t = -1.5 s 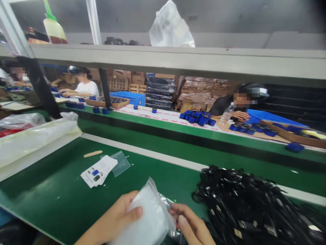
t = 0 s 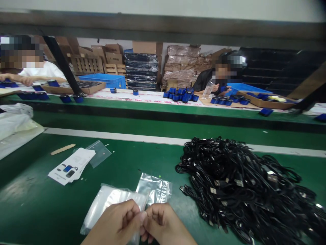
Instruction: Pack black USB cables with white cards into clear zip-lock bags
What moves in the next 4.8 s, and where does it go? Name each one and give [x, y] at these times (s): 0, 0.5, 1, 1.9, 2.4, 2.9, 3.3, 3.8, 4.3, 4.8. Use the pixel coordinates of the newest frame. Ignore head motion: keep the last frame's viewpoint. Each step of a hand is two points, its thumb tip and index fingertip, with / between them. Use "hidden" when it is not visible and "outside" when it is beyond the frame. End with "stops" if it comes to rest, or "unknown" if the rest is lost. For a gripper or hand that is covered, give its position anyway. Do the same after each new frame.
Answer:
pack of clear zip-lock bags: [113, 210] [113, 209] [113, 210] [109, 207] [107, 207] stops
single clear zip-lock bag: [98, 153] [98, 153] [98, 153] [98, 153] [125, 147] [160, 195] hidden hidden hidden hidden
left hand: [146, 214]/[139, 229] [141, 210]/[130, 230] [136, 215]/[125, 238] [136, 212]/[135, 199] [128, 201]/[130, 191] [132, 204]/[130, 214] [131, 227]/[128, 193] [129, 228]/[126, 181] [130, 231]/[128, 183] [131, 231]/[128, 181]
right hand: [139, 215]/[142, 227] [141, 225]/[144, 232] [140, 229]/[136, 244] [112, 164]/[114, 164] [134, 149]/[135, 152] [157, 199]/[148, 191] [144, 201]/[134, 192] [137, 197]/[132, 190] [132, 201]/[130, 198] [131, 202]/[136, 202]

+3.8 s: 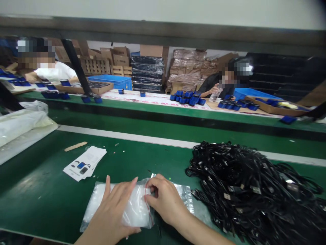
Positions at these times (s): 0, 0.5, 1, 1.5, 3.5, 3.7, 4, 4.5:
pack of clear zip-lock bags: [118, 206] [118, 207] [117, 207] [119, 200] [131, 157] stops
stack of clear zip-lock bags: hidden hidden [142, 204] [169, 196] [162, 199] stops
bunch of white instruction cards: [85, 163] [85, 163] [85, 163] [85, 163] hidden hidden [85, 162] [65, 152]
left hand: [140, 228]/[138, 181] [141, 231]/[140, 182] [142, 232]/[140, 181] [134, 212]/[144, 177] unknown
right hand: [149, 197]/[144, 190] [144, 201]/[143, 198] [144, 202]/[149, 202] [185, 192]/[181, 182] [171, 205]/[170, 186] [171, 205]/[170, 186] [170, 205]/[169, 186] [170, 203]/[171, 183]

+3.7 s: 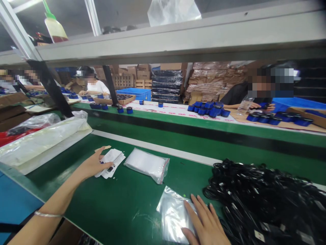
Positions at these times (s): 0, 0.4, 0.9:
bunch of white instruction cards: hidden [109, 163] [98, 152]

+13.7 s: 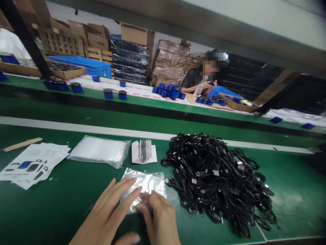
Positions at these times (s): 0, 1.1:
right hand: [143, 202]/[138, 206] [148, 227]/[149, 226]

